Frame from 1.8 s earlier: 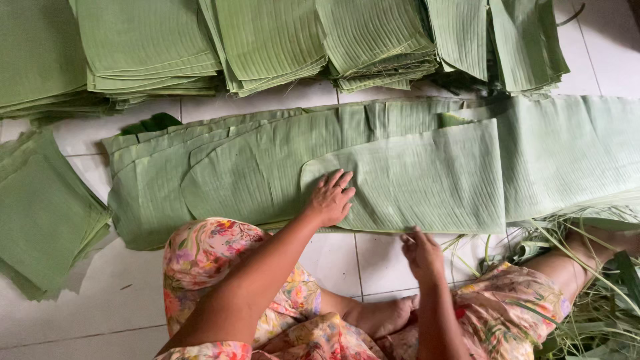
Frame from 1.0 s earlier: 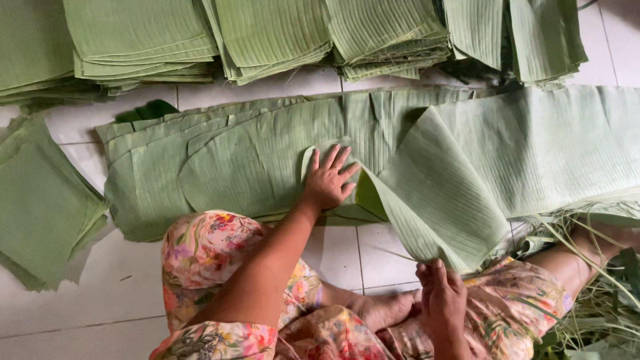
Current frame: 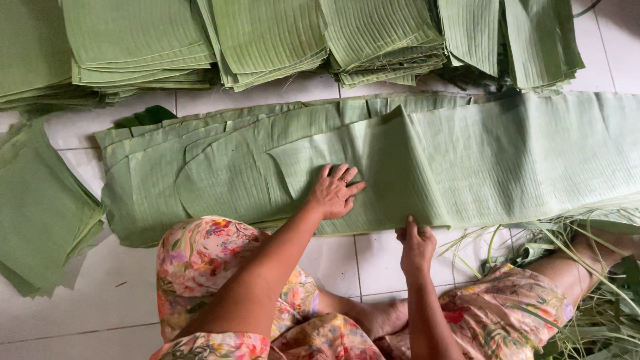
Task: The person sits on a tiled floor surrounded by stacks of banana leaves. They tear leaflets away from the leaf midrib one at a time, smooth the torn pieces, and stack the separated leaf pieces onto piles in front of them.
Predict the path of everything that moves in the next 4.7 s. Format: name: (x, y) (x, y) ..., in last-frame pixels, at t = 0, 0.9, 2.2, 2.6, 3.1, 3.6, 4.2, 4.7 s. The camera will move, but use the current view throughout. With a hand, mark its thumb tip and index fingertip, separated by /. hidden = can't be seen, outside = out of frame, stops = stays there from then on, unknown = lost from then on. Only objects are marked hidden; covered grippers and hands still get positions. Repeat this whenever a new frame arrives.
long banana leaf half, torn into sheets: (465, 165) (478, 175) (503, 183) (478, 173) (468, 169) (472, 168) (498, 196) (455, 171)
thin leaf midrib strip: hidden (338, 260) hidden (323, 215) hidden hidden hidden (318, 255)
left hand: (351, 199)/(361, 184) (339, 170)/(338, 153) (355, 203)/(353, 179) (327, 163)/(326, 136) (358, 200)/(365, 188) (357, 205)/(366, 187) (347, 180)/(346, 153) (326, 149)/(318, 126)
right hand: (412, 218)/(406, 222) (392, 250)/(386, 252) (452, 276)/(445, 273) (376, 248)/(373, 252) (340, 241)/(336, 248) (408, 228)/(404, 228) (458, 283)/(453, 284) (344, 240)/(342, 252)

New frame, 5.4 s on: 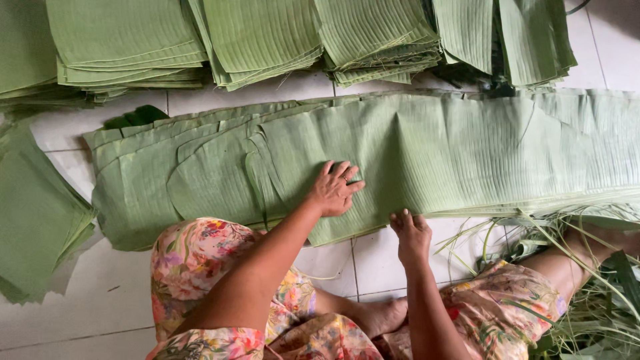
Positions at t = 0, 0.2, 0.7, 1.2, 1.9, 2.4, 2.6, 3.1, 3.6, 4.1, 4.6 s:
long banana leaf half, torn into sheets: (435, 163) (460, 164) (477, 201) (395, 165) (434, 174) (424, 194) (381, 175) (364, 169) (414, 198) (358, 184) (341, 180)
thin leaf midrib strip: (320, 277) (320, 277) hidden hidden hidden (340, 260) (329, 270) (334, 267) (371, 245) (365, 249) (359, 253)
left hand: (349, 198)/(361, 185) (351, 197)/(358, 178) (348, 194)/(350, 171) (347, 191)/(357, 175) (350, 196)/(352, 173) (336, 158)/(334, 142) (330, 159)/(325, 140) (349, 196)/(359, 180) (351, 195)/(352, 171) (305, 136)/(305, 121) (350, 198)/(358, 177)
right hand: (406, 212)/(401, 215) (412, 224)/(408, 220) (462, 275)/(458, 274) (335, 230)/(335, 238) (412, 237)/(409, 239) (406, 259)/(405, 267) (348, 239)/(346, 244) (399, 205)/(394, 207) (432, 254)/(430, 258) (351, 242)/(350, 249) (385, 202)/(382, 205)

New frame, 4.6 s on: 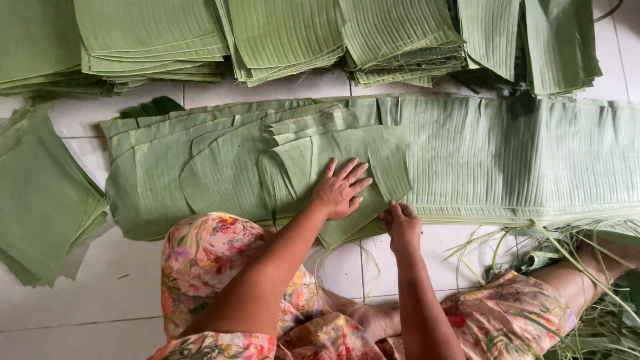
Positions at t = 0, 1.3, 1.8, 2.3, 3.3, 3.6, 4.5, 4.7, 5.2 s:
long banana leaf half, torn into sheets: (350, 180) (339, 186) (339, 186) (339, 186) (344, 184) (382, 188) (395, 200) (394, 211) (189, 96)
small narrow banana leaf scrap: (392, 170) (326, 150) (334, 169) (337, 171) (329, 170) (334, 166) (327, 178) stops
thin leaf midrib strip: (365, 255) (361, 278) (352, 246) hidden hidden hidden hidden hidden hidden
left hand: (359, 199)/(368, 178) (331, 166)/(333, 171) (322, 161)/(322, 158) (324, 160)/(321, 153) (321, 165)/(316, 159) (323, 155)/(320, 154) (357, 205)/(352, 201) (353, 202)/(357, 193) (130, 157)/(126, 145)
right hand: (394, 205)/(390, 208) (382, 251)/(381, 248) (358, 249)/(364, 255) (622, 297)/outside (371, 210)/(383, 208) (416, 229)/(421, 226) (391, 244)/(391, 241) (392, 241)/(382, 239) (385, 241)/(380, 242)

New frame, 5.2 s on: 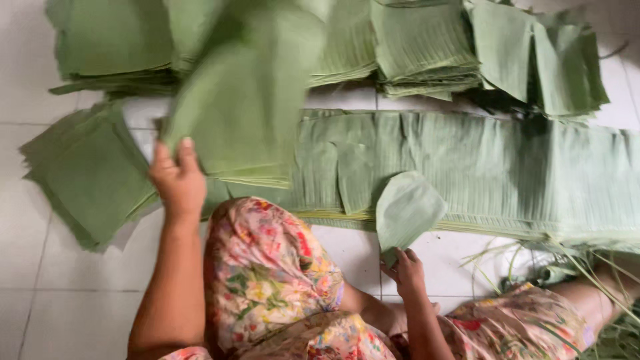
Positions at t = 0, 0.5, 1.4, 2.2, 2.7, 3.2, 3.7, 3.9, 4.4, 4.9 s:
long banana leaf half, torn into sheets: (245, 95) (61, 164) (128, 175) stops
rounded banana leaf tip piece: (408, 208) (414, 208) (482, 179) (502, 58) stops
small narrow banana leaf scrap: (354, 177) (354, 177) (354, 177) (355, 184) (389, 195) (590, 127) (565, 82) stops
long ribbed banana leaf half: (470, 170) (470, 170) (470, 170) (470, 170) (470, 170) (470, 170) (470, 170) (465, 173) (479, 185) (473, 188)
left hand: (187, 145)/(185, 134) (83, 213)/(72, 207) (351, 174)/(339, 151) (340, 174)/(339, 164) (357, 181)/(355, 168) (357, 224)/(364, 203) (359, 219)/(363, 212) (364, 214)/(367, 210) (365, 219)/(373, 200) (378, 221)/(392, 213)
right hand: (399, 251)/(394, 251) (403, 249)/(408, 247) (477, 231)/(476, 227) (463, 146)/(478, 136) (412, 235)/(408, 235) (569, 177)/(569, 181) (470, 188)/(463, 187) (396, 223)/(387, 225) (528, 247)/(520, 249) (407, 231)/(404, 235)

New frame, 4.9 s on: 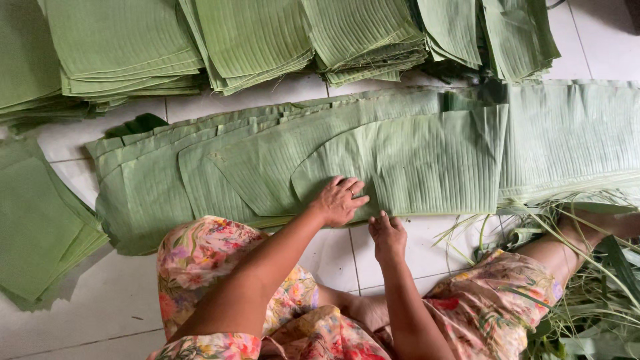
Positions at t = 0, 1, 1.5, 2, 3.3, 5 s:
long ribbed banana leaf half: (440, 162) (429, 171) (418, 155) (429, 155) (433, 155) (445, 155)
left hand: (353, 209)/(365, 199) (345, 158)/(340, 136) (351, 199)/(357, 176) (349, 202)/(357, 189) (337, 185)/(343, 164) (340, 185)/(347, 165)
right hand: (383, 214)/(381, 219) (363, 246)/(358, 246) (343, 275)/(340, 278) (385, 218)/(393, 214) (405, 295)/(404, 294) (400, 293)/(385, 294)

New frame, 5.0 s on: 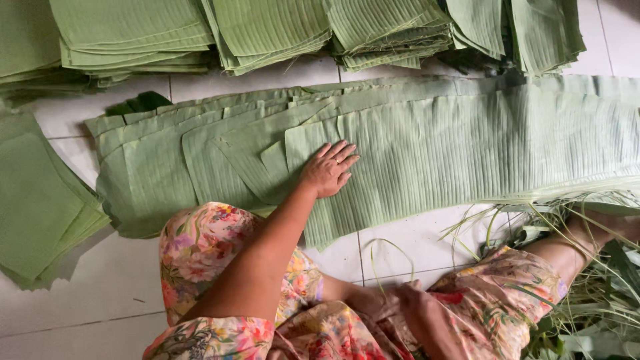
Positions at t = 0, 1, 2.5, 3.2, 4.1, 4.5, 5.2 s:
long ribbed banana leaf half: (460, 150) (507, 160) (437, 147) (441, 180) (458, 157) (408, 151) (403, 150)
left hand: (346, 175)/(354, 155) (358, 185)/(358, 155) (359, 197)/(369, 186) (330, 154)/(344, 122) (355, 150)/(353, 132) (350, 169)/(356, 145) (357, 192)/(372, 179)
right hand: (401, 286)/(386, 286) (427, 250)/(422, 245) (392, 204)/(392, 217) (399, 280)/(392, 284) (435, 253)/(429, 262) (321, 249)/(319, 261) (411, 238)/(410, 231)

